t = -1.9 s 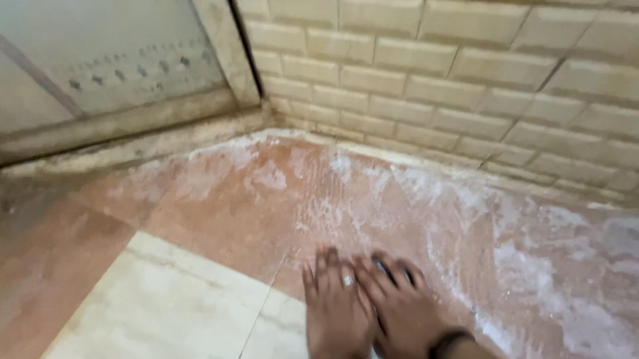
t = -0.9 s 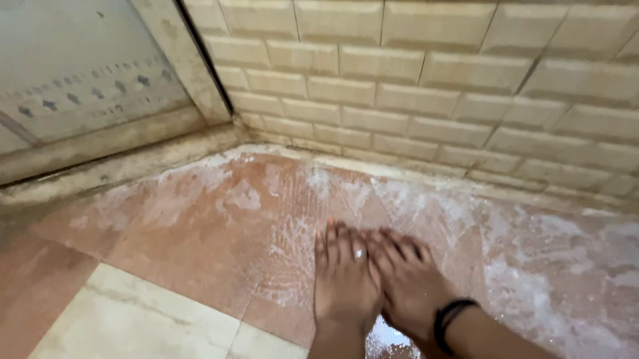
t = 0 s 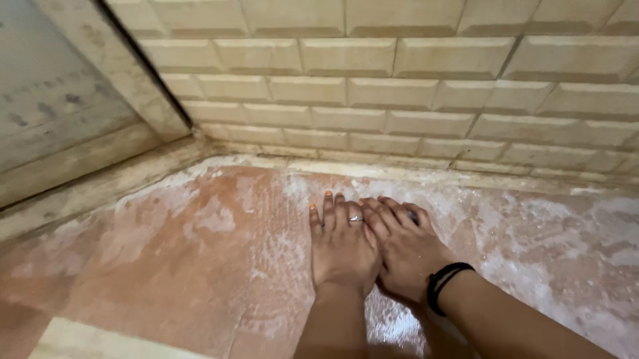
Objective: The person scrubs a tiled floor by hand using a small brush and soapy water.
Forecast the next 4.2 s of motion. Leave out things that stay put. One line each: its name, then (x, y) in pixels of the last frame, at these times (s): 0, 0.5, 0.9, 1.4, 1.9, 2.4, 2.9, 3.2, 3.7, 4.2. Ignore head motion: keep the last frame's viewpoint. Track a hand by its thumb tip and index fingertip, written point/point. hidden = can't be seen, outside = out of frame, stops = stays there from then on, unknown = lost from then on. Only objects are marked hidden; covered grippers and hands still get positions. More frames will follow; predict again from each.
small blue scrub brush: (367, 219) (401, 239) (403, 205) (432, 214) (463, 257) (480, 186) (489, 252) (485, 194) (514, 253) (506, 209)
left hand: (368, 227)/(351, 199) (404, 247)/(390, 210) (401, 218)/(388, 180) (438, 219)/(426, 177) (472, 262)/(453, 217) (491, 194)/(476, 160) (498, 257)/(492, 212) (494, 202)/(486, 167) (522, 282)/(512, 225) (514, 230)/(507, 187)
right hand: (374, 257)/(364, 204) (407, 274)/(399, 220) (404, 245)/(403, 189) (441, 252)/(433, 200) (471, 286)/(467, 232) (491, 214)/(491, 173) (490, 271)/(495, 227) (492, 212)/(496, 174) (529, 277)/(542, 229) (520, 229)/(524, 181)

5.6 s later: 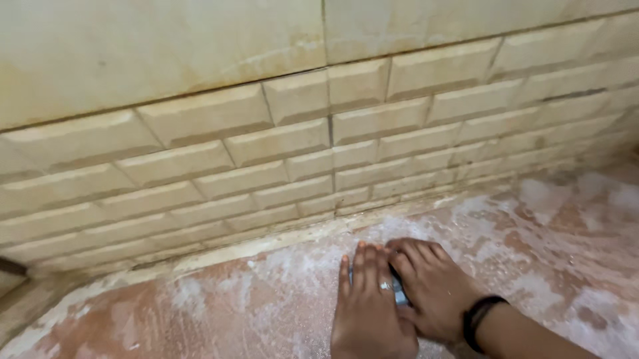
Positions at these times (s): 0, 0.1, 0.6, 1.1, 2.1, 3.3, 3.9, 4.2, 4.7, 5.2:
small blue scrub brush: (391, 281) (387, 271) (396, 309) (405, 329) outside outside outside (494, 350) outside outside
left hand: (399, 319)/(376, 252) (396, 303)/(374, 241) (407, 330)/(391, 257) outside/(393, 289) outside/(404, 357) outside/(438, 319) outside/(479, 332) outside/(476, 306) outside/(514, 316) outside/(522, 314)
right hand: (401, 305)/(389, 249) (394, 298)/(381, 243) (403, 329)/(397, 273) (404, 357)/(406, 283) outside/(416, 350) outside/(444, 315) outside/(490, 330) outside/(489, 302) outside/(538, 323) outside/(545, 311)

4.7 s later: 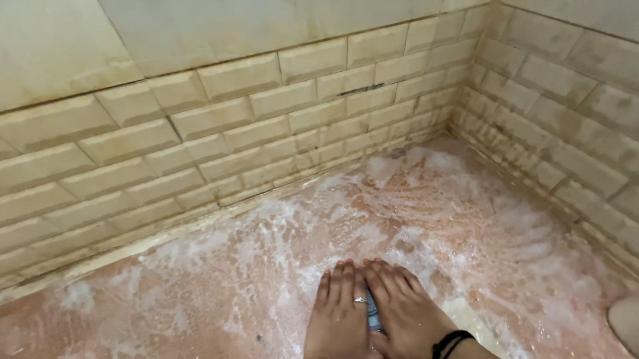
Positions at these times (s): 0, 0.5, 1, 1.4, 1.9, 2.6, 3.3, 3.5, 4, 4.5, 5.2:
small blue scrub brush: (369, 305) (376, 301) (411, 277) (411, 279) (393, 236) (424, 251) (392, 272) (385, 244) (363, 282) (342, 253) (293, 247)
left hand: (369, 317)/(355, 269) (380, 334)/(359, 266) (411, 301)/(400, 246) (418, 309)/(402, 251) (398, 252)/(386, 202) (429, 272)/(414, 215) (396, 295)/(377, 243) (388, 265)/(375, 212) (363, 282)/(352, 240) (341, 279)/(330, 225) (290, 273)/(277, 221)
right hand: (372, 334)/(371, 271) (382, 321)/(371, 259) (416, 300)/(413, 247) (413, 302)/(411, 244) (399, 249)/(392, 206) (429, 269)/(423, 223) (394, 296)/(391, 244) (387, 265)/(384, 219) (368, 304)/(361, 254) (344, 279)/(340, 229) (298, 272)/(289, 221)

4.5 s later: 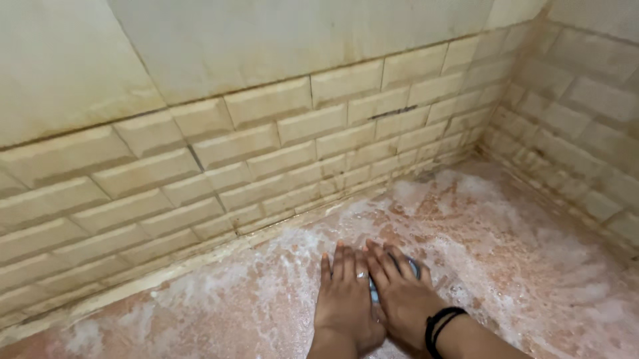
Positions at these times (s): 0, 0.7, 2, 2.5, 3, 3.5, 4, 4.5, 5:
small blue scrub brush: (373, 281) (321, 275) (335, 297) (359, 268) (372, 273) (354, 229) (299, 246) (339, 260) (362, 228)
left hand: (375, 311)/(359, 251) (319, 304)/(303, 247) (339, 326)/(316, 263) (362, 292)/(347, 239) (378, 295)/(357, 241) (360, 247)/(346, 205) (308, 266)/(288, 224) (349, 279)/(326, 233) (388, 249)/(368, 206)
right hand: (376, 309)/(369, 254) (326, 302)/(315, 246) (340, 326)/(333, 268) (362, 290)/(357, 238) (375, 297)/(370, 247) (358, 245)/(356, 207) (304, 261)/(297, 222) (345, 274)/(336, 236) (384, 245)/(375, 208)

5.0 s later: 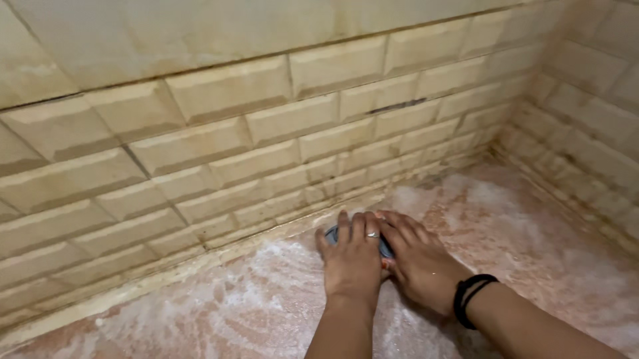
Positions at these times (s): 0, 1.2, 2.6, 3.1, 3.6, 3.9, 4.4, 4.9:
small blue scrub brush: (361, 241) (437, 286) (460, 211) (477, 264) (512, 236) (526, 277) (556, 297) (597, 254)
left hand: (392, 269)/(369, 214) (449, 318)/(439, 248) (466, 239)/(465, 182) (481, 278)/(481, 233) (510, 253)/(518, 208) (528, 282)/(531, 245) (559, 311)/(551, 258) (597, 253)/(595, 222)
right hand: (387, 265)/(378, 218) (445, 324)/(450, 256) (449, 247)/(474, 180) (470, 296)/(493, 239) (514, 271)/(533, 210) (525, 304)/(551, 250) (569, 314)/(589, 268) (594, 305)/(619, 236)

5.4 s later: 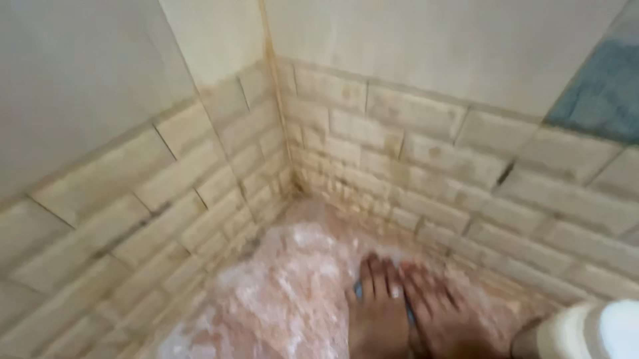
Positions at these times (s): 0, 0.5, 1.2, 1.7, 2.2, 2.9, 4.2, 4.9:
small blue scrub brush: (401, 300) (398, 271) (358, 301) (309, 353) outside (285, 346) outside outside
left hand: (401, 299)/(386, 254) (399, 295)/(391, 240) (360, 331)/(349, 266) (305, 353)/(298, 311) outside/(283, 321) outside/(263, 313) outside outside
right hand: (410, 321)/(408, 273) (409, 309)/(408, 250) (356, 346)/(361, 275) outside/(310, 318) outside/(300, 329) outside/(278, 315) outside outside

